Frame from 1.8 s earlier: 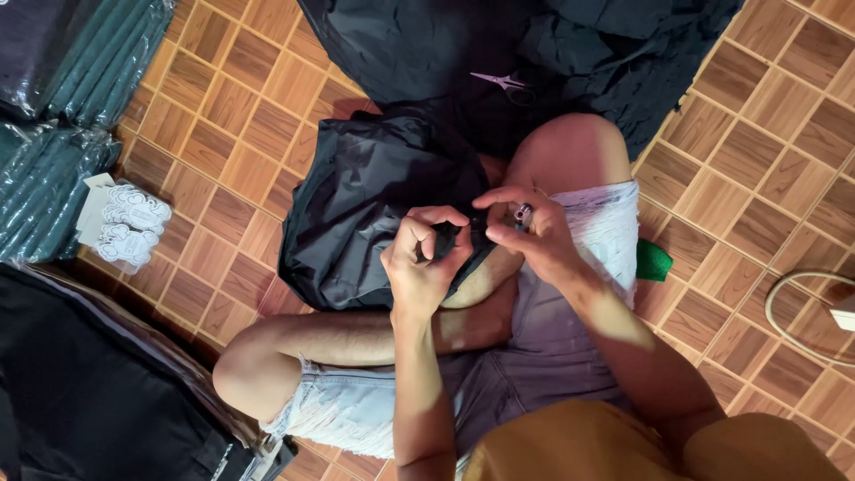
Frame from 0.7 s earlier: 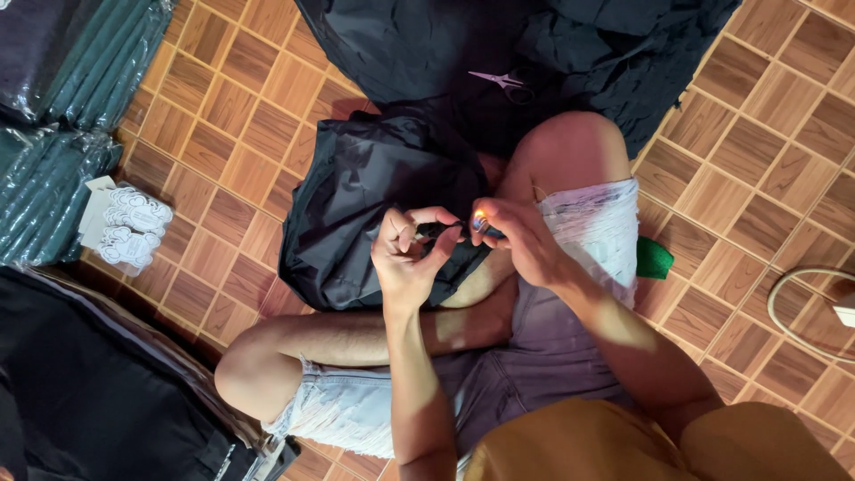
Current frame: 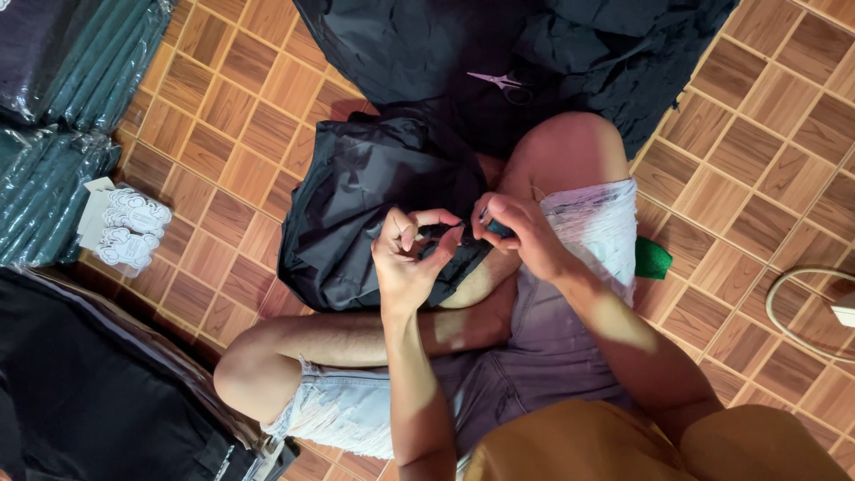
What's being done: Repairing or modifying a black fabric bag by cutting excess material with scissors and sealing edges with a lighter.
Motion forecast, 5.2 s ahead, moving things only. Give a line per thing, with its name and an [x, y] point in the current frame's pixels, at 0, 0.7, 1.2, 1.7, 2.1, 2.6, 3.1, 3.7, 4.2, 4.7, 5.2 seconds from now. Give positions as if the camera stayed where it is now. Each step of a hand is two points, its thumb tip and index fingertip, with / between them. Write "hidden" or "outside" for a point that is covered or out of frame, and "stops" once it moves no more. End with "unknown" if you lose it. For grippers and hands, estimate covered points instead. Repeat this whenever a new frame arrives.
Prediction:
blue lighter: [496, 227] [517, 224] [507, 210] [513, 213] [490, 236] [485, 239] [488, 238] [491, 225] [527, 217] [499, 240] [499, 232]
left hand: [458, 231]/[412, 252] [459, 232]/[414, 252] [462, 237]/[416, 253] [452, 232]/[409, 253] [458, 244]/[407, 259] [463, 246]/[419, 262] [461, 245]/[416, 261] [458, 242]/[415, 258] [414, 233]/[405, 213] [386, 226]/[390, 211] [390, 253]/[381, 227]
right hand: [495, 206]/[479, 222] [478, 226]/[473, 208] [472, 222]/[475, 216] [492, 213]/[481, 206] [487, 213]/[484, 253] [488, 215]/[488, 254] [485, 212]/[488, 248] [469, 233]/[481, 242] [483, 216]/[494, 226] [455, 263]/[461, 203] [469, 233]/[471, 219]

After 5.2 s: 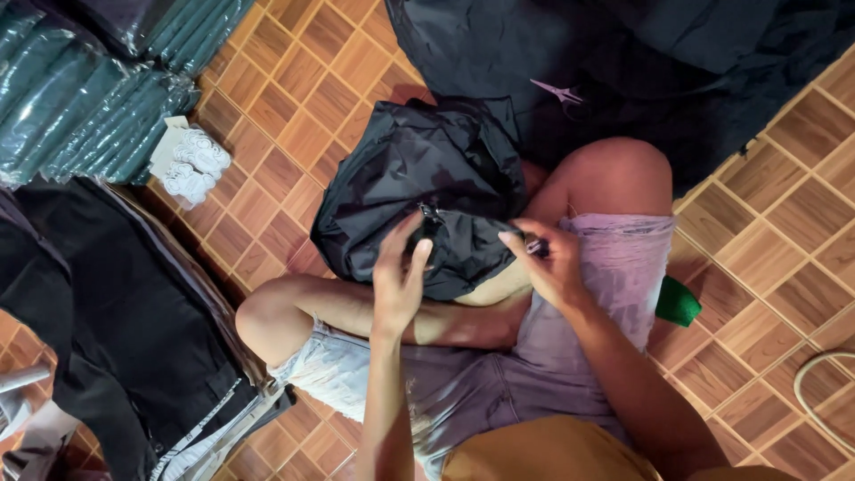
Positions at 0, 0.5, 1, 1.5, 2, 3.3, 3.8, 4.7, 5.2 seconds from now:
black fabric drawstring bag: [421, 195] [386, 212] [420, 215] [448, 210] [453, 203] [399, 225] [395, 220] [395, 212] [403, 206]
blue lighter: [536, 246] [505, 217] [599, 189] [655, 187] [717, 252] [696, 266] stops
left hand: [426, 242]/[422, 215] [408, 286]/[385, 272] [372, 241]/[374, 229] [409, 229]/[414, 230] [372, 230]/[399, 224] [316, 285]/[322, 262] [312, 273]/[320, 255] [362, 255]/[366, 257] [396, 265]/[379, 251]
right hand: [505, 241]/[510, 228] [492, 184]/[501, 189] [584, 162]/[588, 151] [625, 171]/[637, 146] [740, 256]/[732, 238] [466, 254]/[444, 196] [475, 264]/[457, 217] [379, 242]/[371, 220] [398, 197]/[399, 213]

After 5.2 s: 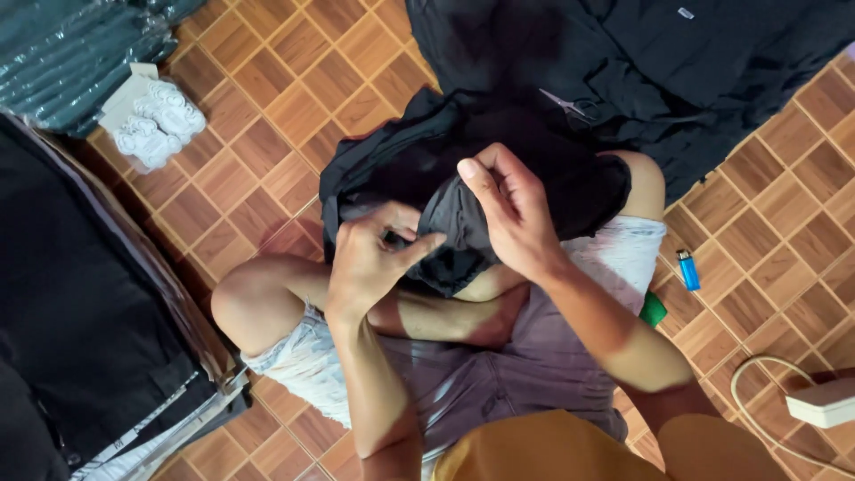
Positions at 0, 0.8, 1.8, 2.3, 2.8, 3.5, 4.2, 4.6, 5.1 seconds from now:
black fabric drawstring bag: [461, 180] [479, 182] [465, 185] [472, 180] [467, 183] [478, 184] [500, 179] [501, 178] [519, 181]
left hand: [439, 242]/[422, 227] [379, 216]/[371, 206] [376, 212]/[372, 205] [360, 226]/[365, 219] [476, 274]/[480, 223] [440, 196]/[458, 194] [483, 243]/[483, 219] [507, 253]/[508, 224] [491, 203]/[493, 200]
right hand: [466, 168]/[461, 186] [506, 149]/[497, 168] [546, 139]/[544, 147] [569, 144]/[570, 161] [541, 137]/[541, 152] [539, 216]/[535, 210] [521, 230]/[512, 223] [524, 228]/[517, 224] [670, 221]/[676, 226]

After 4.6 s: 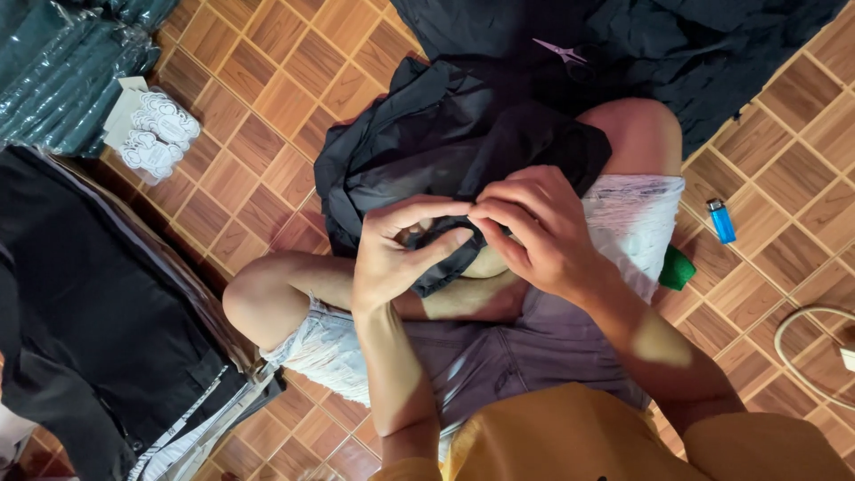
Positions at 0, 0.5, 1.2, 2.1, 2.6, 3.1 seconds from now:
black fabric drawstring bag: [452, 158] [473, 157] [458, 164] [423, 163] stops
black-handled scissors: [566, 55] [566, 55] [571, 57] [460, 200] [451, 200] [452, 199]
left hand: [472, 235]/[468, 205] [451, 183]/[450, 181] [415, 194]/[412, 187] [406, 189]/[404, 181] [410, 192]/[409, 182] [412, 191]/[412, 183]
right hand: [477, 211]/[470, 207] [652, 180]/[661, 185] [596, 71]/[596, 66] [506, 227]/[502, 193] [501, 222]/[507, 192] [505, 215]/[508, 192]

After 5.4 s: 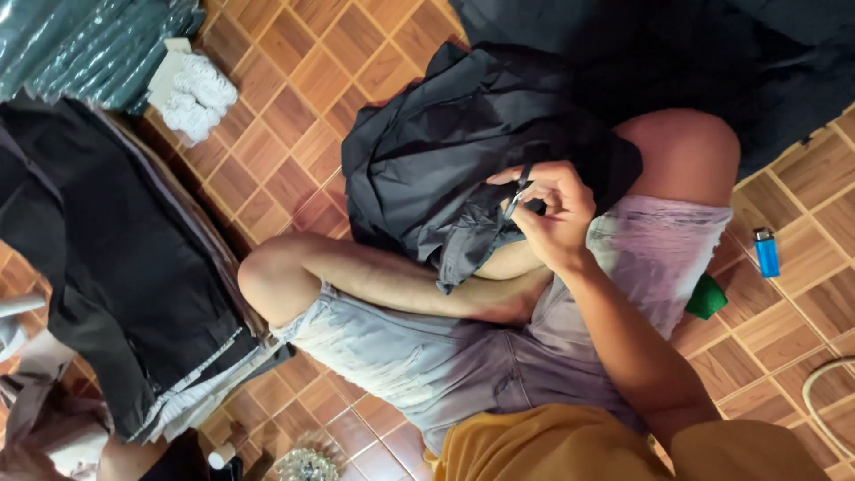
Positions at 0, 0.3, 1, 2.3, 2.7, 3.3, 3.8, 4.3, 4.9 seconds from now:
black fabric drawstring bag: [470, 158] [470, 158] [439, 169] [463, 158] [460, 162] [468, 157] [457, 156] [454, 161] [466, 163]
black-handled scissors: [521, 191] [519, 202] [499, 162] [785, 135] [766, 89] [760, 94] stops
right hand: [499, 194]/[514, 181] [498, 206]/[521, 187] [476, 184]/[507, 153] [762, 173]/[782, 180] [759, 138]/[762, 123] [487, 213]/[453, 236] [519, 205]/[516, 205] [551, 214]/[543, 221] [563, 216]/[568, 230]

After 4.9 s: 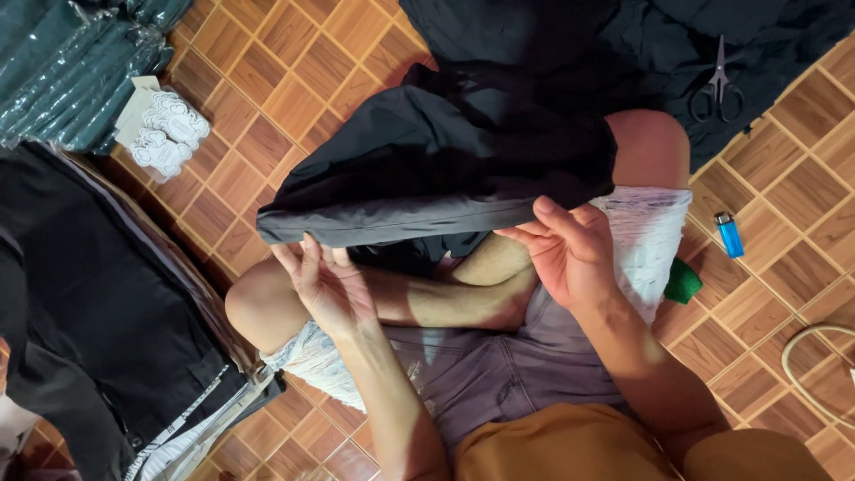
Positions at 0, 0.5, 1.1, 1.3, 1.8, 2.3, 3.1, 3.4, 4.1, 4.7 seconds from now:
black fabric drawstring bag: [448, 167] [455, 172] [486, 185] [484, 182] [487, 200] [492, 190] [495, 186] [492, 184] [503, 191] [500, 198]
left hand: [309, 243]/[275, 232] [307, 245]/[295, 239] [486, 349]/[496, 353] [485, 328]/[491, 320] [552, 178]/[550, 159] [438, 186]/[425, 195] [434, 182]/[413, 204] [424, 184]/[403, 200] [486, 168]/[459, 187] [579, 131]/[542, 150]
right hand: [549, 210]/[556, 223] [593, 184]/[569, 183] [646, 159]/[594, 164] [656, 169]/[583, 204] [629, 272]/[606, 248] [614, 221]/[602, 233] [616, 222]/[620, 250] [611, 239]/[612, 267] [578, 260]/[603, 210] [558, 269]/[558, 263]

